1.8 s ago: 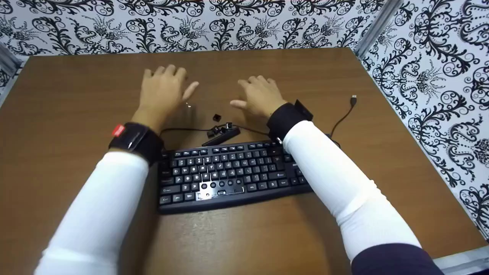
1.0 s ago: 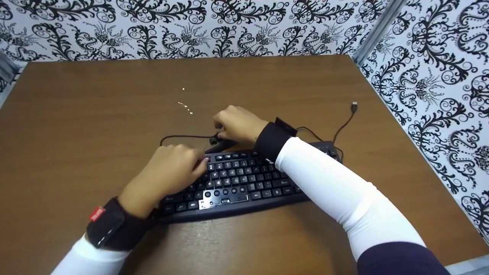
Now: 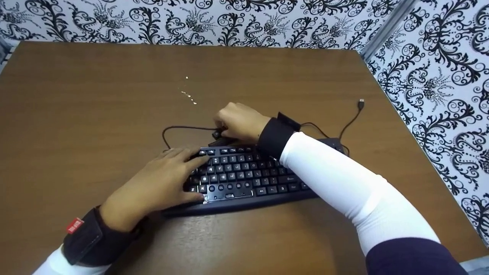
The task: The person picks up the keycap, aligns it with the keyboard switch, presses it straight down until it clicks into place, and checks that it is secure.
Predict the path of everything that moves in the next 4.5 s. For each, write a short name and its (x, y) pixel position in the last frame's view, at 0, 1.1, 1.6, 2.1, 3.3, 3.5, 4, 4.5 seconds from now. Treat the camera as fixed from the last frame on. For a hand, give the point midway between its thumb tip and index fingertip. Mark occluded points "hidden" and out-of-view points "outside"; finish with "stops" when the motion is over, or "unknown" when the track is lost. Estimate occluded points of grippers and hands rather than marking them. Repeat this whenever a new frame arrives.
small black keycap: hidden (222, 130) (225, 130) (230, 150) (248, 184) stops
right hand: (223, 135) (222, 135) (222, 135) (231, 155) (247, 189) stops

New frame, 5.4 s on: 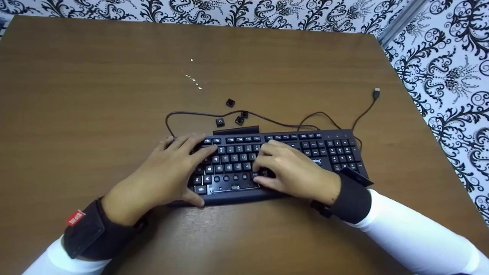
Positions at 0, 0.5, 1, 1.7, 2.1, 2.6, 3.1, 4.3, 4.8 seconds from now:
small black keycap: (220, 122) (220, 122) (220, 122) (220, 122) (220, 122) (218, 122) (219, 122) (224, 152) (222, 174)
right hand: (255, 178) (255, 179) (256, 181) (237, 134) (223, 122) (221, 125) (220, 127) (224, 154) (222, 177)

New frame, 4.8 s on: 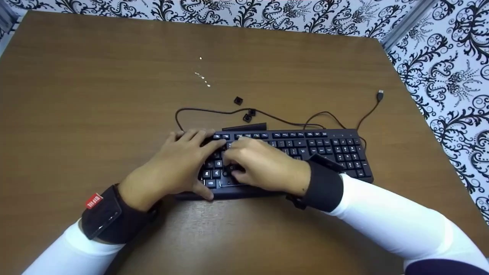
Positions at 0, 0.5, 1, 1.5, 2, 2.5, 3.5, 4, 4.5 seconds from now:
right hand: (231, 172) (227, 176) (227, 176) (225, 178) (226, 178) (227, 177) (243, 116) (239, 101) (241, 106)

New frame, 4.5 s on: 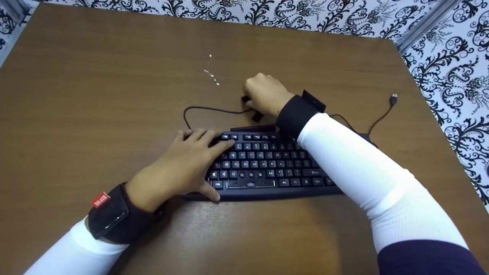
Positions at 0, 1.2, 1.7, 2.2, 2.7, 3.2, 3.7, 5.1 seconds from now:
small black keycap: (245, 99) (251, 99) (252, 100) (252, 100) (254, 101) (252, 117) (250, 159) (242, 174)
right hand: (250, 106) (253, 102) (254, 104) (254, 105) (256, 105) (252, 123) (246, 163) (240, 178)

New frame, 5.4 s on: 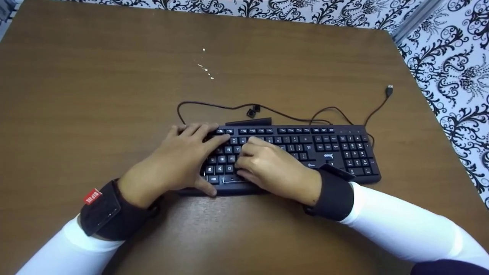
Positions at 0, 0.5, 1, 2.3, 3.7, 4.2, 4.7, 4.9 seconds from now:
right hand: (238, 172) (238, 173) (238, 172) (258, 111) (262, 105) stops

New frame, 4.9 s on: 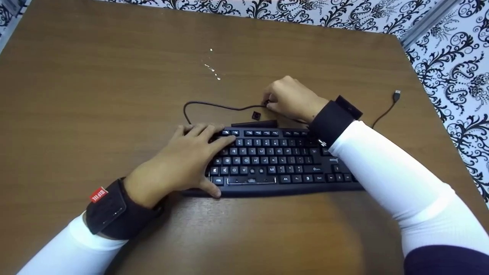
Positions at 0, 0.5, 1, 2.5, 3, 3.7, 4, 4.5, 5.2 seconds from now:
small black keycap: (267, 103) (270, 113) (265, 154) (262, 171) stops
small black keycap: (256, 116) (256, 116) (256, 116) (256, 116) (256, 116) (256, 116) (256, 116) (256, 110) (263, 104)
right hand: (266, 107) (270, 116) (263, 156) (261, 174) (262, 175) (262, 130) (259, 117) (256, 117) (264, 108)

